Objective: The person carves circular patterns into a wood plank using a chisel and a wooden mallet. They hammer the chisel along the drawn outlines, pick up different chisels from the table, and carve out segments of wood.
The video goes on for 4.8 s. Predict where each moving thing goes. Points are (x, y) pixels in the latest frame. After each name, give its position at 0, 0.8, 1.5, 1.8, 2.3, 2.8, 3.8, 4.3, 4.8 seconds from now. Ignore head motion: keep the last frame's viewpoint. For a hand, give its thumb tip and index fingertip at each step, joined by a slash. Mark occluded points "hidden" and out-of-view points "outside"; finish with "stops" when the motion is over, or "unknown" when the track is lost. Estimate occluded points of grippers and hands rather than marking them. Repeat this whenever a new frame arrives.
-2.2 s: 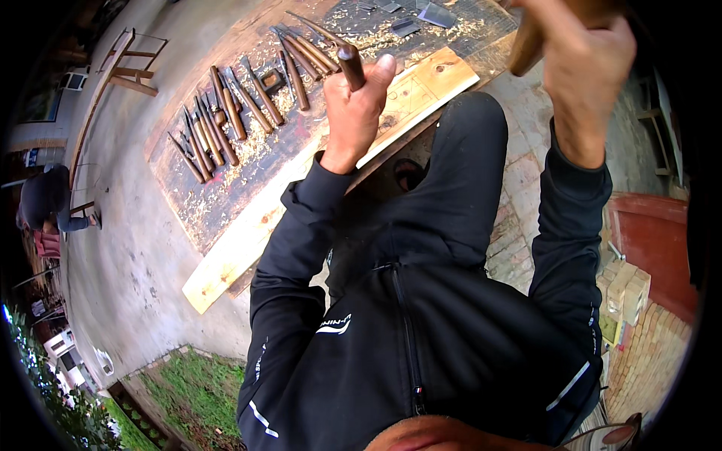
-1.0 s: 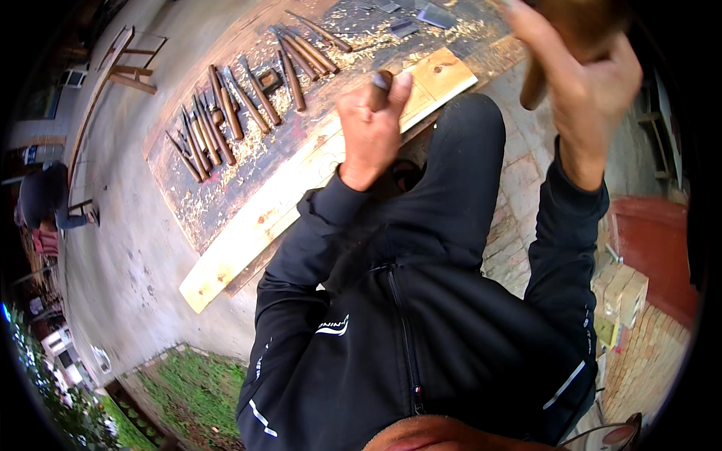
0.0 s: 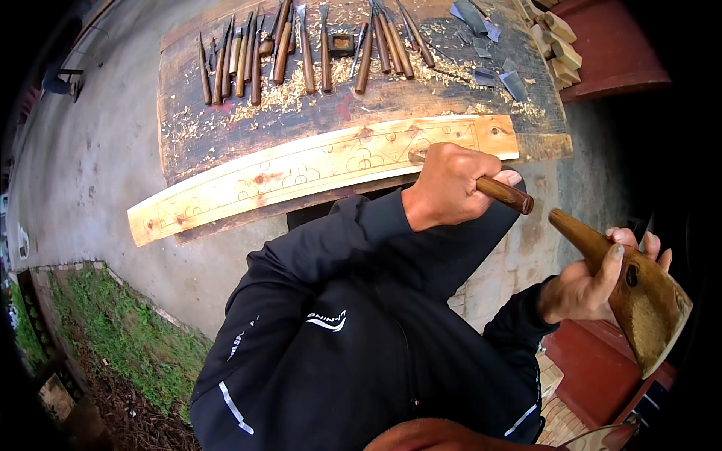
wooden mallet: (634, 288) (530, 153) (526, 149) (523, 151) (524, 151) (523, 150) (520, 148) stops
long chisel with dark wooden handle: (474, 183) (307, 183) (269, 175) (275, 173) (280, 97) (314, 1) (253, 34) (309, 71) (351, 85)
pale wood plank with drawn patterns: (324, 165) (371, 150) (368, 146) (363, 146) stops
left hand: (509, 178)/(478, 188) (345, 188)/(330, 140) (288, 191)/(302, 133) (298, 187)/(306, 130) (315, 76)/(293, 96) outside (176, 10)/(208, 26) (247, 20)/(265, 45) (317, 21)/(320, 58)
right hand: (606, 228)/(641, 224) (538, 134)/(526, 116) (528, 137)/(518, 121) (523, 139)/(515, 122) (523, 141)/(516, 123) (518, 142)/(513, 123) (517, 139)/(514, 120) stops

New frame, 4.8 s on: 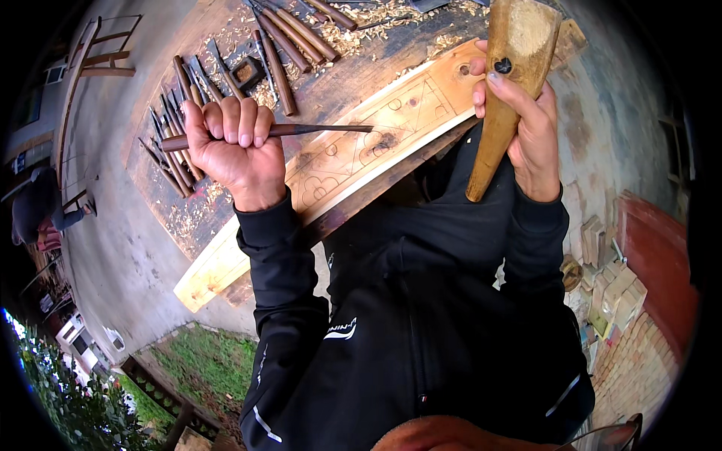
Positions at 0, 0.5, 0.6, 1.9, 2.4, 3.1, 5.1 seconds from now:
wooden mallet: (508, 85) (510, 83) (510, 83) (515, 86) (480, 86) (271, 128) hidden
long chisel with dark wooden handle: (265, 132) (280, 126) (280, 127) (340, 99) (356, 107) (358, 115) (355, 100)
left hand: (185, 104)/(214, 136) (208, 91)/(232, 128) (209, 91)/(233, 128) (369, 31)/(356, 89) (395, 41)/(381, 94) (386, 51)/(372, 104) (377, 40)/(371, 99)
right hand: (496, 75)/(481, 46) (495, 75)/(480, 46) (496, 74)/(480, 45) (486, 64)/(481, 32) unknown

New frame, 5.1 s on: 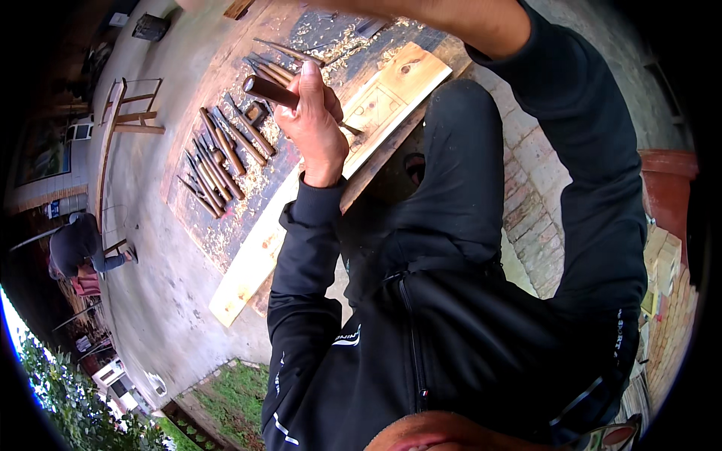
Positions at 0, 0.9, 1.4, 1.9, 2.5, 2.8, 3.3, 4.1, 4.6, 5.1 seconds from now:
wooden mallet: hidden (181, 62) (248, 81) (398, 6) outside outside outside (530, 38) (523, 35) (499, 47)
long chisel with dark wooden handle: (302, 106) (305, 111) (322, 103) (315, 90) (356, 87) (359, 95) (399, 118) (426, 140) (423, 137) (288, 175)
left hand: (303, 68)/(313, 104) (323, 75)/(321, 110) (342, 68)/(342, 109) (340, 57)/(337, 99) (396, 66)/(369, 105) (394, 69)/(369, 104) (443, 104)/(423, 118) (472, 113)/(435, 133) (460, 106)/(429, 131) (283, 144)/(309, 165)

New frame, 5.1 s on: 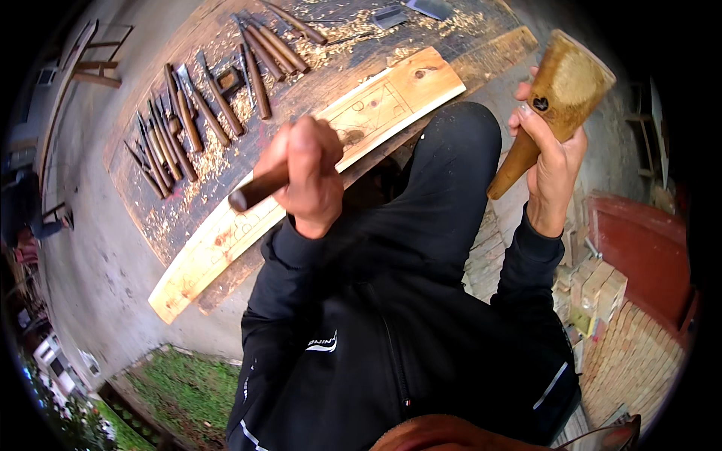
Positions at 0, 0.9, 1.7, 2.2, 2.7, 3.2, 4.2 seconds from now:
wooden mallet: (553, 104) (494, 124) (494, 126) (494, 118) (668, 171) (539, 59) (603, 92)
long chisel with dark wooden handle: (288, 175) (303, 190) (310, 173) (334, 150) (432, 111) (437, 117) (423, 111)
left hand: (293, 133)/(314, 165) (275, 171)/(312, 191) (291, 140)/(312, 171) (360, 99)/(356, 141) (446, 98)/(449, 67) (457, 109)/(464, 90) (461, 75)/(438, 108)
right hand: (526, 106)/(529, 87) (477, 132)/(473, 121) (477, 131)/(477, 124) (476, 131)/(479, 115) unknown

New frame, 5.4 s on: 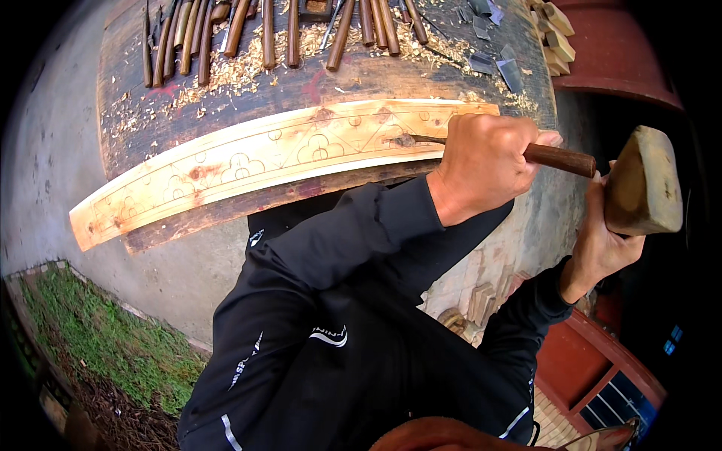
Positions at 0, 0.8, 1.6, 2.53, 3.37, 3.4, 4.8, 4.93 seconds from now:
wooden mallet: (641, 184) (609, 154) (659, 223) (626, 182) (539, 164) (539, 164) (521, 165) (520, 162)
long chisel with dark wooden handle: (502, 149) (497, 146) (491, 129) (485, 132) (295, 101) (299, 101) (326, 90) (325, 89)
left hand: (549, 138)/(516, 153) (531, 147)/(506, 149) (526, 113)/(494, 132) (537, 115)/(504, 138) (260, 12)/(268, 102) (264, 11)/(271, 101) (358, 94)/(370, 84) (355, 96)/(368, 83)
right hand: (598, 175)/(624, 169) (587, 159)/(627, 134) (648, 177)/(675, 174) (592, 168)/(609, 146) (532, 160)/(526, 133) (532, 160)/(526, 134) (525, 156)/(520, 131) (523, 153)/(515, 127)

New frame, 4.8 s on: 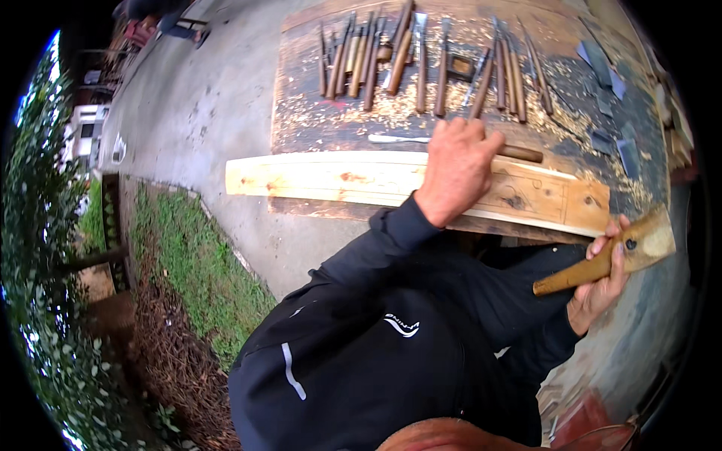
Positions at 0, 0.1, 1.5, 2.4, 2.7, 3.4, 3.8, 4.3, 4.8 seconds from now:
long chisel with dark wooden handle: (457, 144) (458, 143) (422, 86) (426, 94) (429, 97) (430, 95) (427, 88) (424, 32) (440, 27)
left hand: (482, 153)/(492, 146) (480, 154)/(492, 145) (417, 102)/(439, 96) (412, 98)/(441, 90) (411, 101)/(441, 95) (416, 121)/(431, 115) (420, 109)/(432, 103) (415, 34)/(408, 14) (449, 38)/(449, 25)
right hand: (619, 244)/(622, 217) (618, 240)/(619, 212) (608, 235)/(614, 210) (611, 244)/(617, 216) (614, 240)/(618, 214) (610, 237)/(617, 213) (609, 235)/(616, 212) stops

